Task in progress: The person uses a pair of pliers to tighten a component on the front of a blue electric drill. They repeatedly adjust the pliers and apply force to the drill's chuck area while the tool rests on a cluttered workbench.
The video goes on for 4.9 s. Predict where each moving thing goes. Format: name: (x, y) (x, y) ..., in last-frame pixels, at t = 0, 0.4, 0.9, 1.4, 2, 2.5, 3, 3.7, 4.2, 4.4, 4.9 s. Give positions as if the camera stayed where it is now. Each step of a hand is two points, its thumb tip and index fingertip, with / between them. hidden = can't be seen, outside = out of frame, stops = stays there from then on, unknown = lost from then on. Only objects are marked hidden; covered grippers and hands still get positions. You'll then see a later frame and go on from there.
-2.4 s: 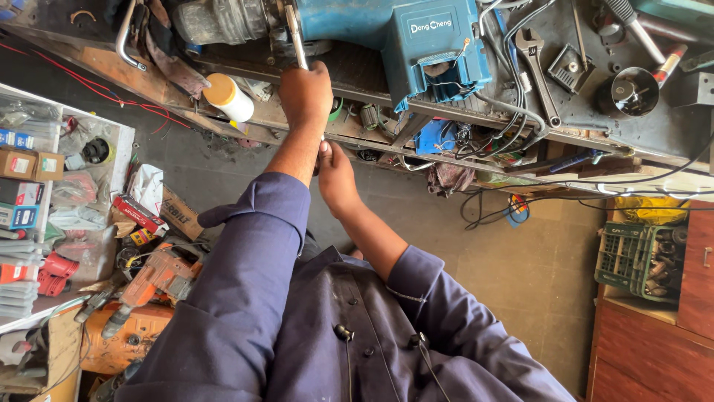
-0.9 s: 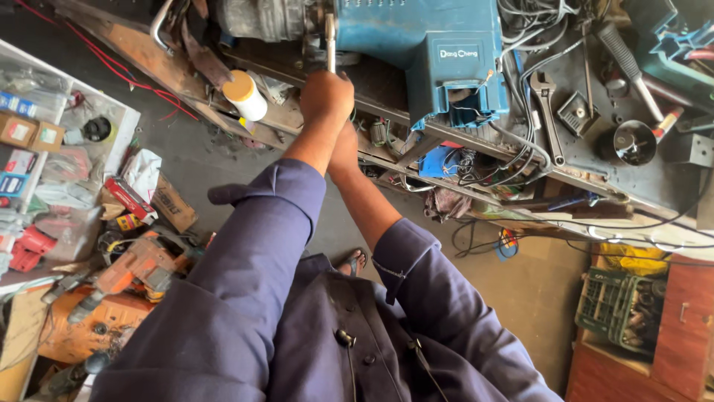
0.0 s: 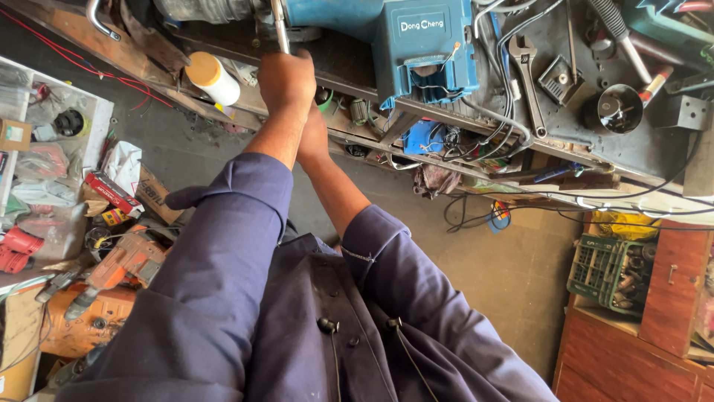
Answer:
silver locking pliers: (283, 40) (282, 44) (287, 51) (287, 52) (307, 83) (316, 79) (303, 81) (300, 87) (300, 105) (298, 105) (297, 96)
blue DongCheng electric drill: (351, 13) (351, 13) (351, 13) (351, 13) (351, 13) (351, 13) (351, 13) outside outside outside outside
left hand: (307, 23)/(297, 50) (303, 19)/(293, 48) (307, 22)/(292, 38) (318, 25)/(302, 44) (329, 101)/(324, 113) (330, 114)/(323, 112) (321, 98)/(316, 106) (319, 96)/(313, 113) (319, 115)/(316, 132) (319, 119)/(317, 134) (316, 106)/(315, 124)
right hand: (250, 90)/(280, 73) (260, 88)/(289, 82) (266, 91)/(290, 90) (273, 92)/(294, 89) (307, 177)/(321, 164) (312, 42)/(318, 32) outside (234, 19)/outside (211, 8)/outside stops

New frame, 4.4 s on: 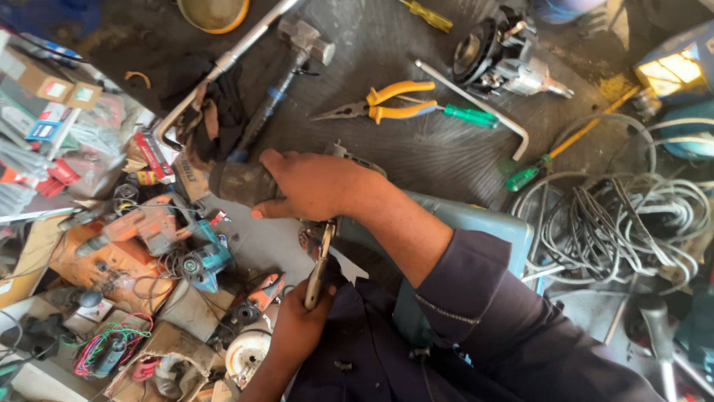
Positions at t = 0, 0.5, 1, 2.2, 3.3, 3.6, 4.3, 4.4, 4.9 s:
silver locking pliers: (320, 262) (321, 261) (320, 265) (325, 265) (303, 271) (301, 271) (246, 286) (228, 282) (283, 318)
blue DongCheng electric drill: (374, 232) (372, 225) (376, 223) (379, 221) (371, 223) (369, 225) (401, 226) stops
left hand: (332, 292)/(325, 298) (332, 287)/(327, 291) (335, 297)/(325, 306) (323, 304)/(312, 303) (308, 309)/(269, 312) (302, 310)/(270, 306) (246, 326)/(241, 303) (228, 323)/(228, 306) (226, 379)/(214, 321)
right hand: (257, 219)/(274, 166) (256, 218)/(276, 164) (255, 215)/(274, 165) (258, 210)/(272, 162) (248, 193)/(268, 156) (248, 191)/(268, 152) (226, 201)/(229, 149) (234, 256)/(253, 188) (257, 328)/(272, 275)

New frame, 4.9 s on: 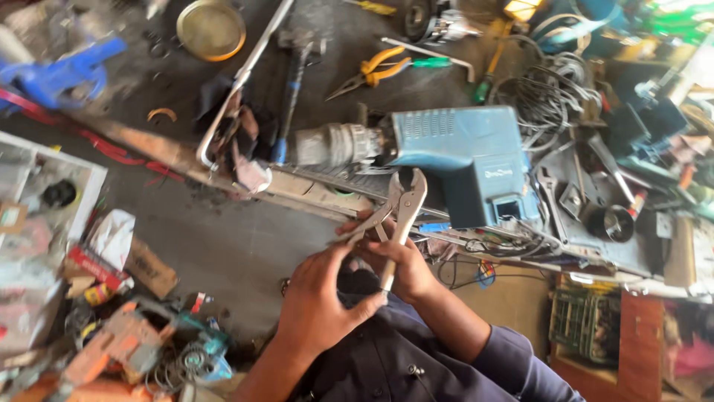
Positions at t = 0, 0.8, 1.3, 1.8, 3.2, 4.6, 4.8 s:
silver locking pliers: (396, 223) (389, 236) (407, 208) (413, 212) (413, 216) (412, 212) (413, 208)
left hand: (375, 294)/(349, 244) (395, 197)/(397, 218) (417, 189)/(398, 200) (431, 204)/(422, 211) (431, 213)/(436, 222) (435, 217)/(426, 235) (434, 210)/(424, 230)
right hand: (376, 247)/(359, 214) (411, 234)/(369, 255) (449, 226)/(390, 223) (437, 240)/(408, 243) (430, 266)/(413, 287) (415, 255)/(409, 253) (403, 253)/(401, 248)

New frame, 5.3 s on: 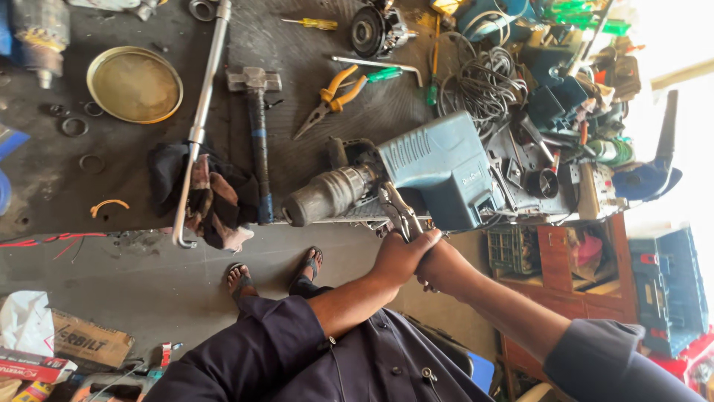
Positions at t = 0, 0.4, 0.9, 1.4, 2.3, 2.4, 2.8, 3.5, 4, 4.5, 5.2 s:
silver locking pliers: (408, 226) (405, 226) (414, 235) (408, 235) (411, 232) (412, 231) (413, 234) (410, 232) (421, 235) stops
left hand: (434, 232)/(430, 240) (432, 235)/(429, 246) (431, 233)/(430, 242) (427, 232)/(429, 234) (423, 227)/(424, 229) (420, 230)/(422, 230) (415, 235)/(418, 231) (421, 232)/(423, 236) (430, 232)/(424, 231) (427, 232)/(423, 233) (433, 241)/(423, 231)
right hand: (408, 259)/(405, 257) (409, 266)/(410, 268) (440, 277)/(434, 298) (423, 286)/(433, 276) (442, 278)/(430, 290) (442, 281)/(437, 278) (446, 290)/(450, 269) (475, 270)/(477, 266) (460, 284)/(466, 269) (446, 288)/(452, 270) (440, 290)/(445, 273)

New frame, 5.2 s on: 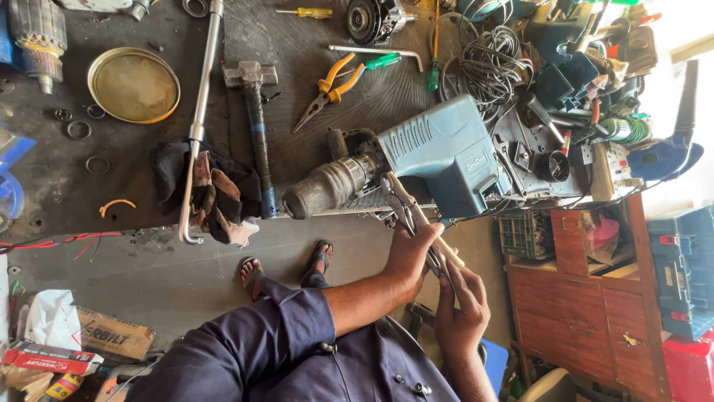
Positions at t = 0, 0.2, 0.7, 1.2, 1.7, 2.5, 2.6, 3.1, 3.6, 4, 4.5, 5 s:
left hand: (437, 228)/(427, 219) (442, 226)/(430, 222) (442, 228)/(428, 218) (435, 225)/(425, 222) (441, 227)/(426, 217) (436, 229)/(421, 220) (435, 230)/(421, 221) (432, 218)/(427, 226) (405, 215)/(424, 223) (407, 216)/(435, 230) (417, 218)/(430, 233) (414, 221)/(427, 235)
right hand: (446, 278)/(450, 261) (448, 280)/(453, 261) (447, 279)/(451, 260) (446, 278)/(450, 263) (449, 276)/(452, 263) (445, 275)/(433, 292) (438, 280)/(437, 281) (441, 276)/(446, 275) (463, 269)/(443, 273) (463, 268)/(442, 266) (441, 285)/(438, 287) (450, 285)/(439, 293)

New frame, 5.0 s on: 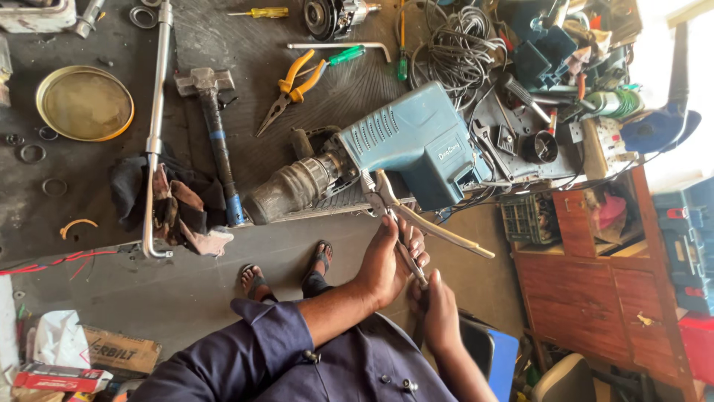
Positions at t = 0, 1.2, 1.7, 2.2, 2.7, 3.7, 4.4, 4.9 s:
silver locking pliers: (402, 219) (394, 215) (390, 211) (388, 210) (384, 217) (376, 217) (368, 216) (370, 217)
left hand: (384, 217)/(400, 230) (375, 208)/(404, 218) (400, 204)/(401, 210) (399, 202)/(404, 220) (398, 213)/(400, 215) (391, 217)/(393, 238) (384, 218)/(386, 234) (382, 219)/(390, 235)
right hand: (430, 279)/(422, 288) (418, 214)/(395, 213) (417, 227)/(390, 218) (421, 245)/(400, 254) (414, 255)/(404, 257) (397, 250)/(397, 254) (386, 254)/(384, 246) (388, 256)/(382, 246)

